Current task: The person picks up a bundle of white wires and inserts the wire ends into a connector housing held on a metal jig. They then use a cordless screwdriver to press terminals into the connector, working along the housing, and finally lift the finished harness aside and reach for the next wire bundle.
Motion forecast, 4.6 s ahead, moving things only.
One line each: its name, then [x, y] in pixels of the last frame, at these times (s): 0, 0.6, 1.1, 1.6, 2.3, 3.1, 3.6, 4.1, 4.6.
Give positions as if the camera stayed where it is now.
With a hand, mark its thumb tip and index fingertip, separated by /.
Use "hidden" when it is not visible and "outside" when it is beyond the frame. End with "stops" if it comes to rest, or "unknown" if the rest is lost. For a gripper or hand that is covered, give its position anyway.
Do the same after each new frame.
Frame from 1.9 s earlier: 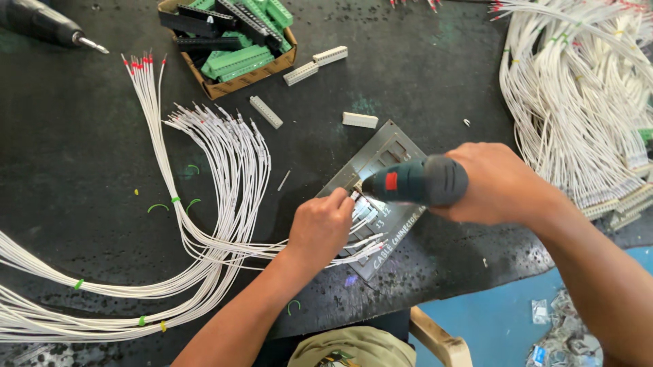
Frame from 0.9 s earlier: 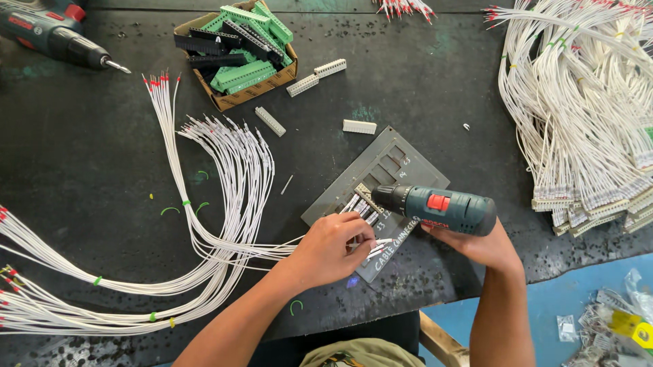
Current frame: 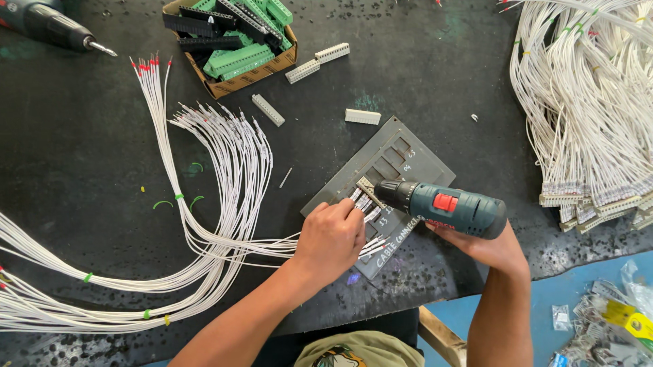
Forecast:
teal cordless screwdriver: [445, 207] [446, 209] [445, 212] [448, 212] [496, 273] [426, 340] [429, 334] [438, 324] [465, 308]
white wire harness with connector: [198, 232] [199, 233] [199, 232] [202, 232] [199, 239] [198, 246] [198, 244] [201, 238] [199, 234]
left hand: [359, 229]/[352, 231] [360, 223]/[354, 226] [360, 221]/[356, 224] [363, 217]/[357, 220] [357, 228]/[352, 229] [360, 239]/[353, 240] [359, 234]/[353, 237] [359, 224]/[352, 227] [360, 220]/[353, 222]
right hand: [432, 227]/[438, 212] [432, 229]/[441, 214] [431, 231]/[437, 218] [436, 238]/[440, 219] [471, 286]/[473, 268] [452, 344]/[433, 318] [448, 338]/[431, 310] [449, 325]/[437, 293] [447, 316]/[454, 304]

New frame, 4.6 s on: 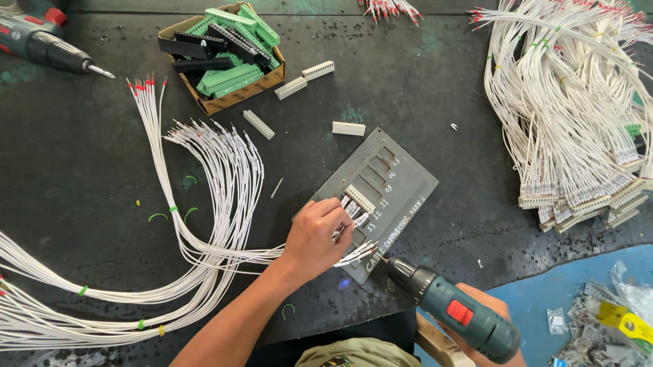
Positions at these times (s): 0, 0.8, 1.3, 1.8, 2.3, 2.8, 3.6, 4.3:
teal cordless screwdriver: [455, 310] [476, 279] [486, 268] [476, 256] [461, 238] [449, 216] [431, 211] [440, 221]
right hand: [439, 319]/[445, 306] [452, 292]/[457, 280] [459, 285]/[463, 273] [451, 274]/[455, 260] [444, 262]/[446, 246] [450, 247]/[447, 226] [447, 234]/[450, 211] [465, 238]/[441, 199]

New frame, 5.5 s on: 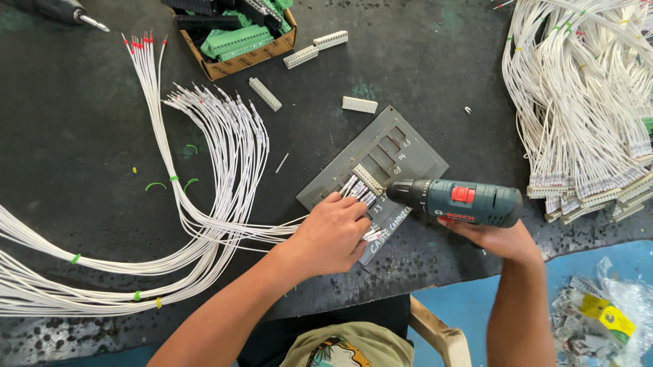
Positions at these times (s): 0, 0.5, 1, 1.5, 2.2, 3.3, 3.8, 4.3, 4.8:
teal cordless screwdriver: [459, 201] [459, 205] [459, 208] [459, 209] [460, 211] [447, 185] [431, 178] [406, 159] [428, 171]
left hand: [363, 244]/[355, 236] [360, 231]/[358, 224] [357, 216]/[350, 216] [340, 197]/[338, 196] [333, 193]/[331, 192] [346, 195]/[365, 174] [347, 196]/[365, 177] [342, 199]/[359, 180] [342, 196]/[356, 176]
right hand: [444, 226]/[447, 209] [445, 227]/[450, 211] [444, 228]/[450, 211] [445, 228]/[450, 213] [445, 228]/[449, 212] [435, 215]/[436, 199] [426, 206]/[425, 185] [424, 187]/[431, 164] [422, 201]/[416, 185]

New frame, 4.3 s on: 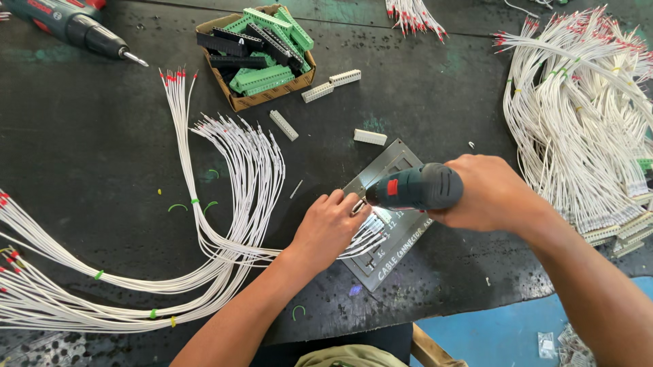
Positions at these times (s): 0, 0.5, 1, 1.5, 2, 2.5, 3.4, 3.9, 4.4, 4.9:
teal cordless screwdriver: [413, 189] [434, 200] [430, 209] [429, 213] [431, 217] [435, 216] [439, 219] [448, 219] [451, 225] [416, 202]
left hand: [351, 224]/[368, 206] [350, 221]/[365, 203] [364, 249]/[361, 245] [369, 248]/[362, 244] [358, 237]/[352, 239] [350, 229]/[346, 232] [351, 228]/[348, 230] [357, 221]/[352, 222] stops
right hand: [430, 216]/[437, 194] [427, 228]/[421, 213] [420, 232]/[424, 218] [418, 235]/[424, 221] [419, 237]/[426, 224] [424, 238]/[427, 222] [427, 238]/[431, 223] [436, 245]/[436, 230] [439, 250]/[438, 235] [437, 222]/[441, 206]

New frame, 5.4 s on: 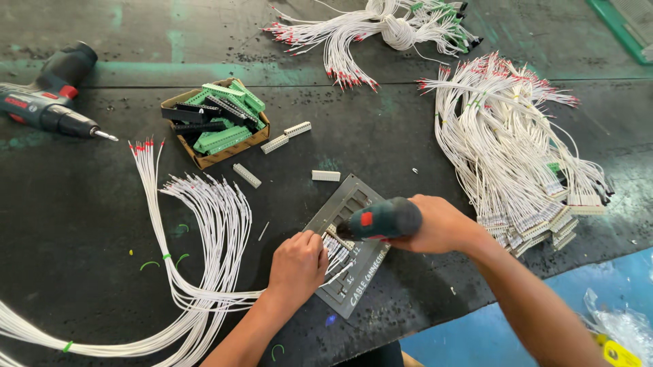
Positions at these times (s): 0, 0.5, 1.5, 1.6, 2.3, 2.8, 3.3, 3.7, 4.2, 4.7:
teal cordless screwdriver: [380, 221] [396, 232] [396, 237] [396, 237] [397, 238] [398, 241] stops
left hand: [324, 251]/[317, 253] [347, 289]/[337, 276] [340, 276]/[335, 273] [343, 277]/[336, 276] [339, 272]/[334, 270] [335, 266]/[333, 265] [332, 266]/[328, 265] stops
right hand: [388, 246]/[388, 226] [391, 254]/[393, 244] [389, 258]/[392, 245] [390, 257]/[393, 244] [394, 262]/[396, 250] [394, 264]/[397, 251] [396, 266]/[399, 252] stops

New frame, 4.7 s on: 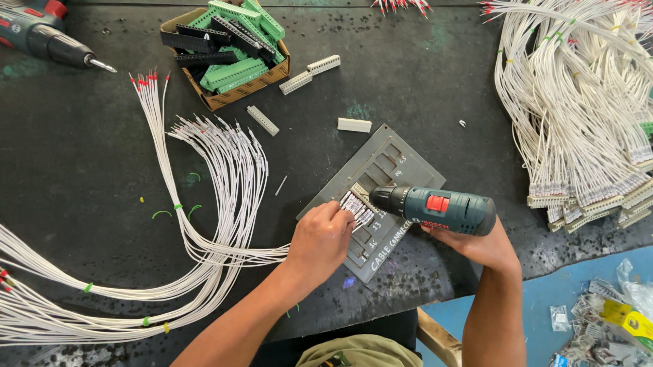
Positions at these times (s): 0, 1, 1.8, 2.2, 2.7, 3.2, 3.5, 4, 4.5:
teal cordless screwdriver: [437, 209] [452, 216] [423, 203] [431, 202] [452, 193] [467, 213] stops
white wire harness with connector: [199, 241] [205, 238] [204, 244] [202, 237] [202, 240] [207, 245] [207, 245] [202, 239] [231, 259]
left hand: [351, 227]/[348, 224] [348, 224]/[350, 224] [349, 231]/[351, 229] [351, 218]/[345, 213] [365, 222]/[364, 212] [423, 344]/[437, 322] outside/[435, 335] [319, 240]/[308, 227] [348, 275]/[346, 250]
right hand: [427, 230]/[432, 216] [442, 241]/[443, 224] [441, 225]/[445, 204] [432, 227]/[442, 209] [461, 210]/[467, 176] [410, 230]/[412, 211] [383, 237]/[382, 219] [372, 239]/[373, 218] [392, 240]/[387, 208]

